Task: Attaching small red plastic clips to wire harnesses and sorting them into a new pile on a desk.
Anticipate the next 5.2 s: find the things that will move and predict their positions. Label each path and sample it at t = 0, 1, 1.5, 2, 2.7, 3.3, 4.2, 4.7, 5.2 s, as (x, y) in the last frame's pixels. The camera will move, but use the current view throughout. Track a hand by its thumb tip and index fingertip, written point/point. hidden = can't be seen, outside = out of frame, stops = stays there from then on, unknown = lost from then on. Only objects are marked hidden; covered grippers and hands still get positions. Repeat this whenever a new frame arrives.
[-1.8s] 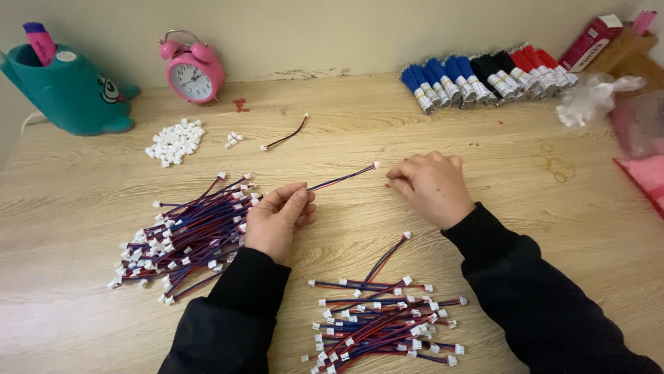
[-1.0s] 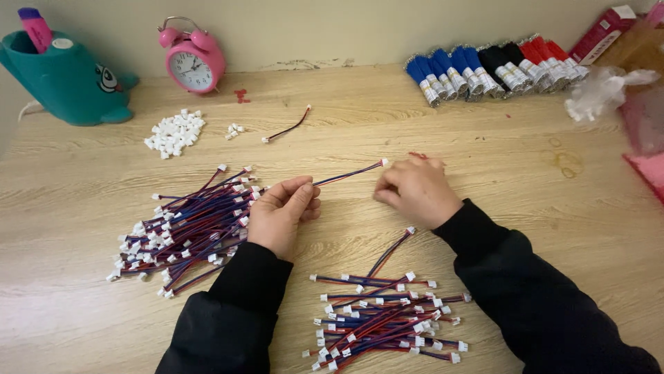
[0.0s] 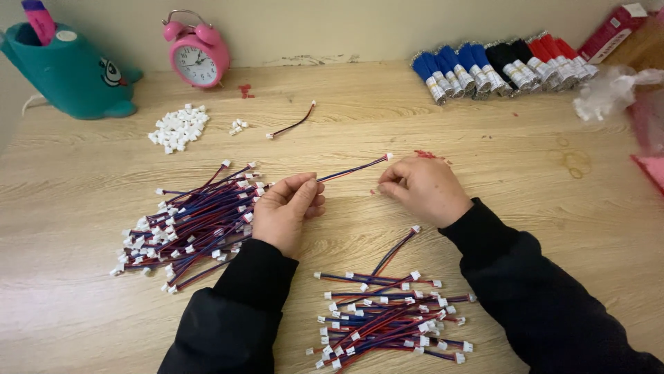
red and blue wire harness with white connectors: (353, 169) (354, 170) (350, 169) (337, 183) (342, 190) (343, 190) (325, 177) hidden hidden
left hand: (314, 183)/(313, 176) (314, 183)/(315, 176) (314, 184)/(313, 177) (318, 184)/(314, 175) (323, 190)/(316, 173) (322, 192)/(314, 172) (285, 182)/(278, 157) (183, 208)/(175, 185) (397, 277)/(381, 255)
right hand: (382, 188)/(383, 183) (383, 195)/(387, 190) (393, 175)/(399, 169) (339, 198)/(330, 183) (331, 192)/(325, 191) (326, 193)/(325, 191) (354, 172)/(349, 161) (370, 196)/(374, 190) (388, 187)/(387, 176)

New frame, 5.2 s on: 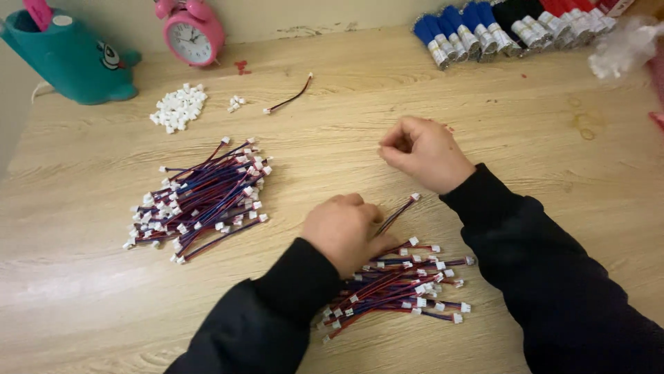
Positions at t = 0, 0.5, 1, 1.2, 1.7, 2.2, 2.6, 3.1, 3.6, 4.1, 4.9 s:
red and blue wire harness with white connectors: (390, 220) (386, 226) (390, 183) (379, 178) (360, 154) (332, 163) (340, 168) (351, 170) (348, 175) (349, 174) (310, 145)
left hand: (392, 242)/(378, 222) (353, 265)/(343, 234) (360, 257)/(347, 231) (338, 199)/(324, 176) (319, 168)/(322, 161) (316, 168)/(317, 162) (322, 170)/(315, 158) (326, 175)/(317, 158) (324, 178)/(315, 159) (323, 178)/(313, 155) (268, 164)/(261, 140)
right hand: (383, 155)/(382, 143) (395, 217)/(401, 211) (416, 180)/(415, 183) (405, 181)/(407, 179) (387, 146)/(380, 141) (337, 173)/(331, 156) (335, 172)/(328, 165) (329, 175)/(326, 169) (327, 176)/(325, 177) (334, 176)/(326, 174) (342, 179)/(345, 171)

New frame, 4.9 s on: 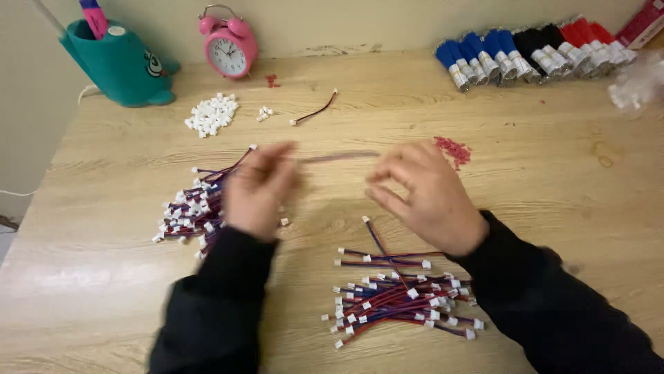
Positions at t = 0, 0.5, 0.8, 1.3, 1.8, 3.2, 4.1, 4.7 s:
red and blue wire harness with white connectors: (387, 257) (387, 238) (387, 222) (381, 181) (376, 183) (363, 182) (370, 185) (337, 173)
left hand: (297, 171)/(292, 148) (250, 192)/(247, 172) (367, 207)/(366, 198) (351, 191)/(350, 179) (344, 186)/(344, 177) (344, 186)/(341, 176) (345, 187)/(339, 173) (307, 179)/(299, 159)
right hand: (369, 188)/(372, 181) (374, 224)/(386, 225) (378, 221)/(383, 221) (432, 148)/(432, 147) (416, 142)/(426, 147) (350, 184)/(344, 180) (358, 189)/(351, 184) (373, 184)/(362, 172)

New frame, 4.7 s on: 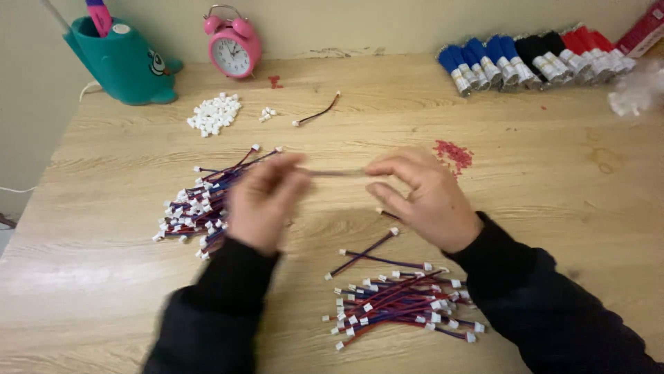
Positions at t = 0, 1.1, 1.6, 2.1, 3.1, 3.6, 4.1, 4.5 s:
red and blue wire harness with white connectors: (396, 218) (388, 178) (385, 173) (384, 173) (360, 177) (353, 179) (368, 170) (362, 182)
left hand: (308, 179)/(301, 158) (347, 189)/(347, 183) (344, 187)/(346, 184) (343, 187)/(344, 182) (340, 186)/(339, 178) (339, 184)/(336, 172) (344, 184)/(338, 168) (345, 188)/(339, 168)
right hand: (375, 185)/(365, 173) (434, 148)/(437, 147) (420, 151)/(428, 156) (429, 154)/(434, 152) (370, 168)/(366, 165) (361, 184)/(357, 168) (358, 185)/(355, 180) (349, 188)/(350, 186)

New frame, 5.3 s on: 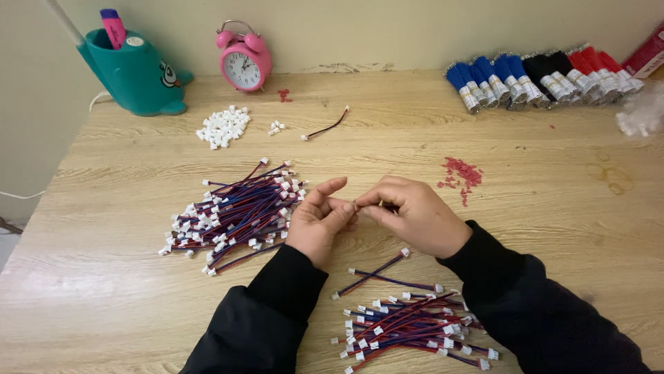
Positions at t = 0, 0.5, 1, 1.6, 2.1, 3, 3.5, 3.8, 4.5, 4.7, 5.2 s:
red and blue wire harness with white connectors: (379, 207) (381, 204) (226, 191) hidden hidden hidden hidden hidden hidden hidden hidden
red and blue wire harness with white connectors: (371, 274) (371, 274) (368, 272) (370, 250) (385, 218) (380, 198) stops
left hand: (351, 204)/(343, 182) (354, 202)/(350, 177) (209, 208)/(205, 188) (345, 289)/(342, 253) (351, 227)/(355, 218) (358, 197)/(360, 194) stops
right hand: (364, 210)/(359, 206) (368, 204)/(357, 198) (374, 274)/(384, 264) (376, 257)/(377, 244) (408, 207)/(408, 206) (448, 191)/(445, 186) (438, 196)/(440, 193) (433, 190)/(435, 188) (435, 185)/(435, 182) (438, 180)/(438, 177) (427, 184)/(433, 185)

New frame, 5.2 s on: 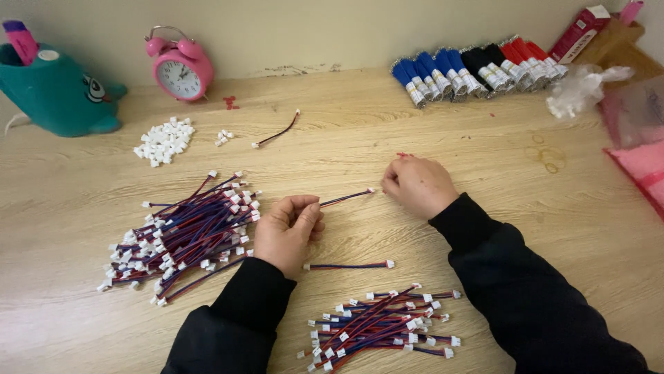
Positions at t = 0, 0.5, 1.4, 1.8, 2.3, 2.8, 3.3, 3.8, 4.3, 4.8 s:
red and blue wire harness with white connectors: (339, 198) (338, 195) (345, 201) (344, 203) (351, 210) (354, 211) (356, 213) (313, 198) hidden hidden
red and blue wire harness with white connectors: (349, 267) (349, 267) (349, 267) (349, 267) (349, 267) (349, 267) (349, 267) (349, 267) (348, 252) (349, 215)
left hand: (317, 205)/(317, 200) (318, 206)/(317, 200) (317, 207)/(317, 201) (319, 208)/(320, 198) (328, 212)/(322, 195) (327, 213)/(320, 194) (328, 213)/(321, 192) (287, 202)/(285, 182) (223, 236)/(224, 217) (314, 219)/(316, 215)
right hand: (382, 183)/(389, 183) (371, 185)/(370, 162) (357, 200)/(354, 185) (348, 200)/(344, 189) (337, 214)/(333, 210) (335, 215)/(336, 213) (343, 217)/(338, 214) (332, 221)/(331, 210) (340, 255)/(350, 251) (394, 188)/(397, 184)

